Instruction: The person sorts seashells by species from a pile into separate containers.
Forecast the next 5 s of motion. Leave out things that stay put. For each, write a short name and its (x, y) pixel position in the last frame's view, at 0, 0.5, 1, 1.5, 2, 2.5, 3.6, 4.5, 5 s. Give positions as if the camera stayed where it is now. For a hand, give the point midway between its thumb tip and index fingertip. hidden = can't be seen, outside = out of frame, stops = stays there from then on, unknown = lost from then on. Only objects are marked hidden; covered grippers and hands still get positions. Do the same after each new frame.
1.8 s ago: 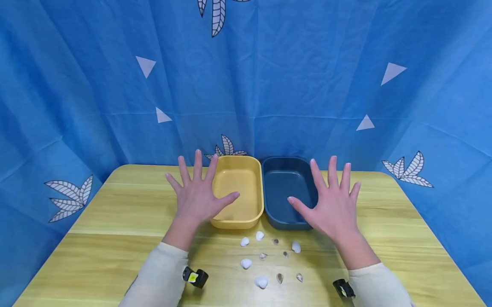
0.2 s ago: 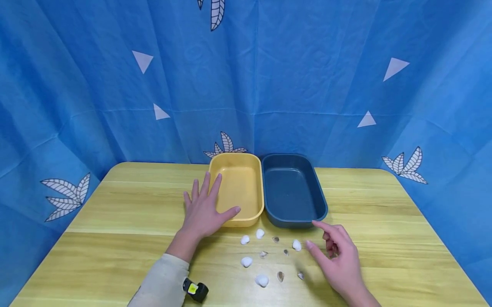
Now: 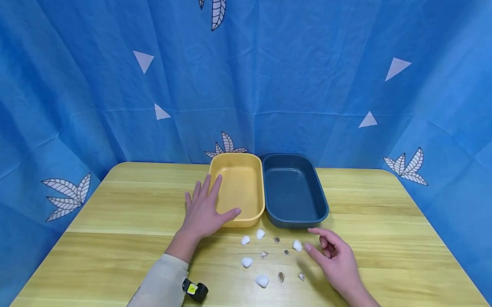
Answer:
white clam shell: (298, 246) (298, 246) (298, 246) (297, 244) (298, 245) (298, 245) (282, 218) (251, 178) (245, 172)
right hand: (307, 238) (300, 243) (298, 244) (296, 244) (298, 245) (298, 246) (281, 219) (252, 178) (247, 172)

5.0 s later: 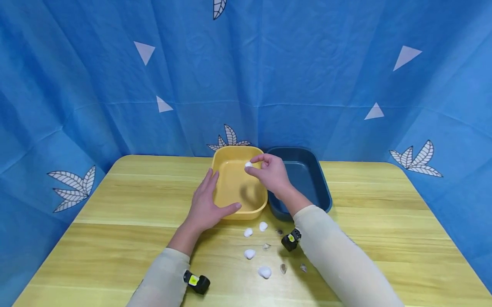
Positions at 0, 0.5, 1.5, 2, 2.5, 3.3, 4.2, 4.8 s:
white clam shell: (248, 165) (246, 166) (254, 182) stops
right hand: (250, 165) (247, 166) (248, 165) (253, 170) (258, 184) (265, 216) (266, 226) (264, 231)

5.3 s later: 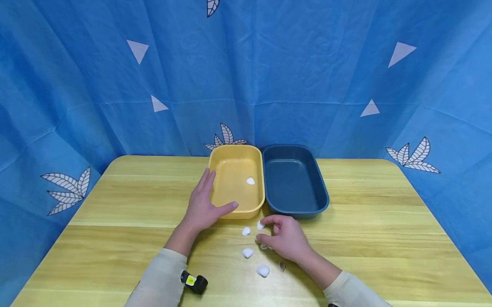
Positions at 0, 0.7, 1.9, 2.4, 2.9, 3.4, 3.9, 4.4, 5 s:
white clam shell: (261, 225) (261, 227) (259, 233) (259, 233) (258, 232) (259, 227) (258, 215) (252, 198) (241, 172)
right hand: (260, 231) (263, 230) (261, 233) (262, 233) (261, 233) (262, 227) (260, 216) (255, 199) (244, 173)

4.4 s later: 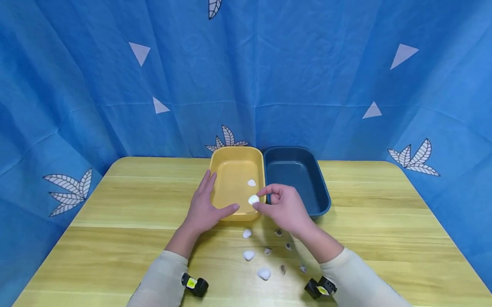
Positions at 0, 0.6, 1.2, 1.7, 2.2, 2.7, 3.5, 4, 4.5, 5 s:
white clam shell: (254, 200) (242, 173) (238, 164) (236, 165) (235, 168) (233, 169) (240, 193) stops
right hand: (256, 201) (246, 174) (241, 165) (239, 166) (238, 168) (237, 169) (243, 167) (249, 178) (250, 194) (251, 211)

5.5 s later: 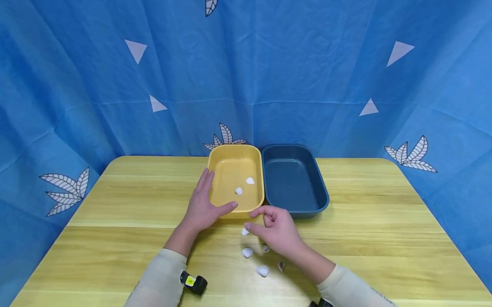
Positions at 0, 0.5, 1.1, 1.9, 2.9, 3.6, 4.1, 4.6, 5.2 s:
white clam shell: (245, 231) (245, 231) (245, 231) (245, 233) (243, 236) (244, 222) (242, 199) (242, 180) (239, 170)
right hand: (249, 221) (248, 225) (247, 230) (246, 233) (244, 235) (246, 222) (244, 200) (244, 181) (242, 170)

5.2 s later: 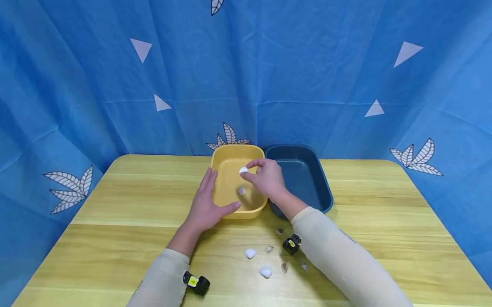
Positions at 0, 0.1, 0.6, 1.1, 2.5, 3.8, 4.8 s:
white clam shell: (243, 171) (242, 169) (238, 164) hidden (239, 181) stops
right hand: (245, 171) (244, 170) (241, 164) (240, 167) (244, 177) (249, 234) (250, 253)

